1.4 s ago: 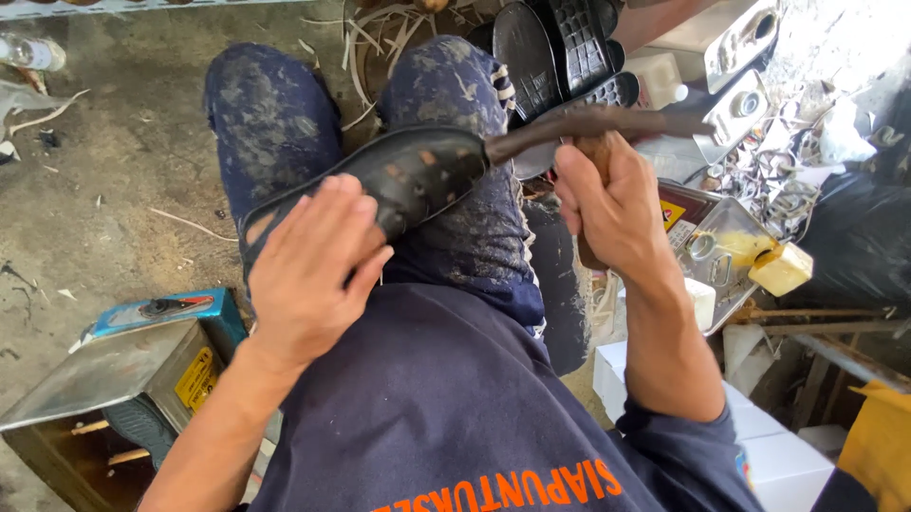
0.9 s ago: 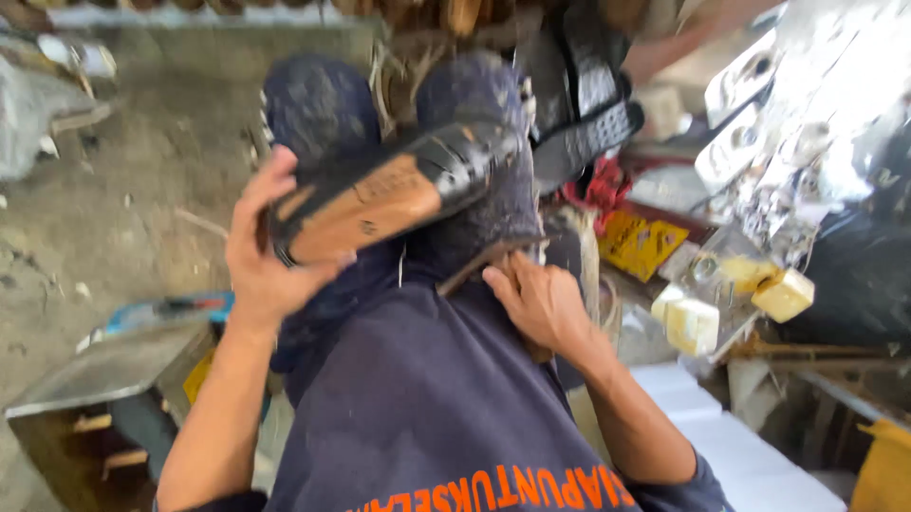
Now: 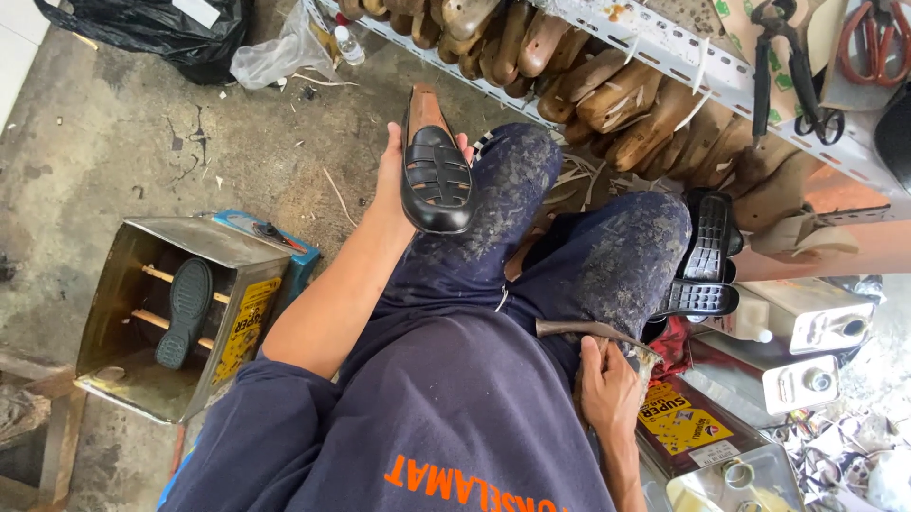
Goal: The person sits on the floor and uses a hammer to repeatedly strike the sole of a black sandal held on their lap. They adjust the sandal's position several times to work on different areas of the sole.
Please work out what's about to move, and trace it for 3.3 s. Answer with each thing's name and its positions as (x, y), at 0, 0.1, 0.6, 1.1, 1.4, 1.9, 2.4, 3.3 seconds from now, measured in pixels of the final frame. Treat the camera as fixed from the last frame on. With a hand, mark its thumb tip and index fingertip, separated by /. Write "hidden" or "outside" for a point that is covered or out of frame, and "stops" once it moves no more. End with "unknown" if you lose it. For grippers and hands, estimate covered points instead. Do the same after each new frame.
black leather sandal on wooden last: (434, 164) (435, 163) (441, 166) (435, 163) (438, 161) (483, 165) (517, 199) outside
cobbler's hammer: (598, 336) (599, 335) (600, 334) (597, 332) (597, 331) (598, 360) (598, 360) hidden
left hand: (391, 121)/(454, 131) (392, 121)/(454, 132) (402, 111)/(464, 123) (407, 116)/(469, 130) (396, 118)/(449, 127) (460, 143)/(435, 123) (477, 184)/(468, 158) outside
right hand: (592, 340)/(599, 376) (592, 340)/(599, 375) (593, 338)/(601, 376) (593, 338)/(599, 374) (593, 337)/(598, 372) (551, 302)/(613, 241) (550, 314)/(596, 263) (560, 299)/(567, 272)

